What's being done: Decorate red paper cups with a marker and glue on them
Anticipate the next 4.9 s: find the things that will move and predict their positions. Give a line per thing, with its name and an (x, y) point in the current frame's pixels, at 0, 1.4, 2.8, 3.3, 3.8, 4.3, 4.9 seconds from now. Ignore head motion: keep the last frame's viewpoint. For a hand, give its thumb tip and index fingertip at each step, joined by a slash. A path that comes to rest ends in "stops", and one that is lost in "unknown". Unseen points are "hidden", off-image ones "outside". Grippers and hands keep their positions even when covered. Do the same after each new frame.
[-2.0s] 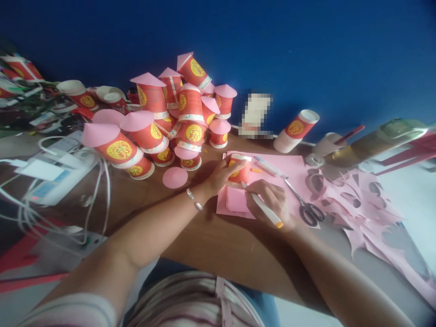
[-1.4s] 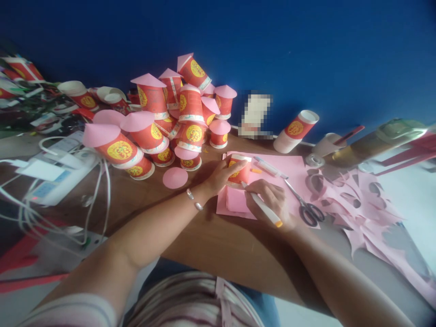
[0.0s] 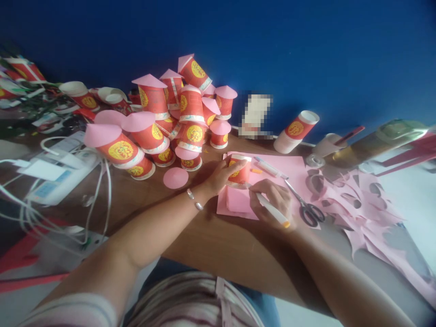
white marker with orange end: (271, 208) (266, 213) (257, 194) (264, 212) (266, 208) (272, 204) (269, 205)
left hand: (247, 160)/(245, 163) (249, 162)/(247, 165) (243, 157)/(243, 163) (239, 155)/(240, 159) (237, 155)/(240, 159) (236, 155)/(239, 160) (239, 158)/(243, 160)
right hand: (253, 190)/(251, 194) (248, 196)/(245, 199) (254, 186)/(246, 180) (246, 196)/(240, 190) (249, 192)/(249, 191) stops

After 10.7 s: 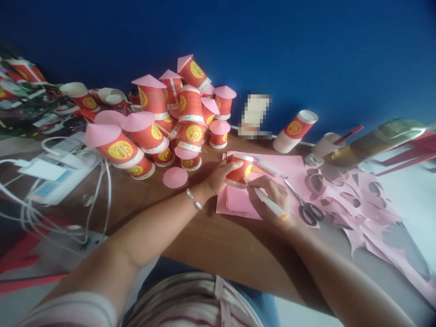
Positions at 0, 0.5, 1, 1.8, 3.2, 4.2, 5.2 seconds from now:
white marker with orange end: (268, 202) (268, 203) (268, 208) (266, 209) (268, 210) (264, 207) (259, 217)
right hand: (250, 186)/(249, 189) (250, 187)/(248, 191) (248, 193)/(248, 196) (247, 192)/(247, 195) (249, 192)/(248, 197) (247, 190)/(245, 194) (241, 200)/(237, 200)

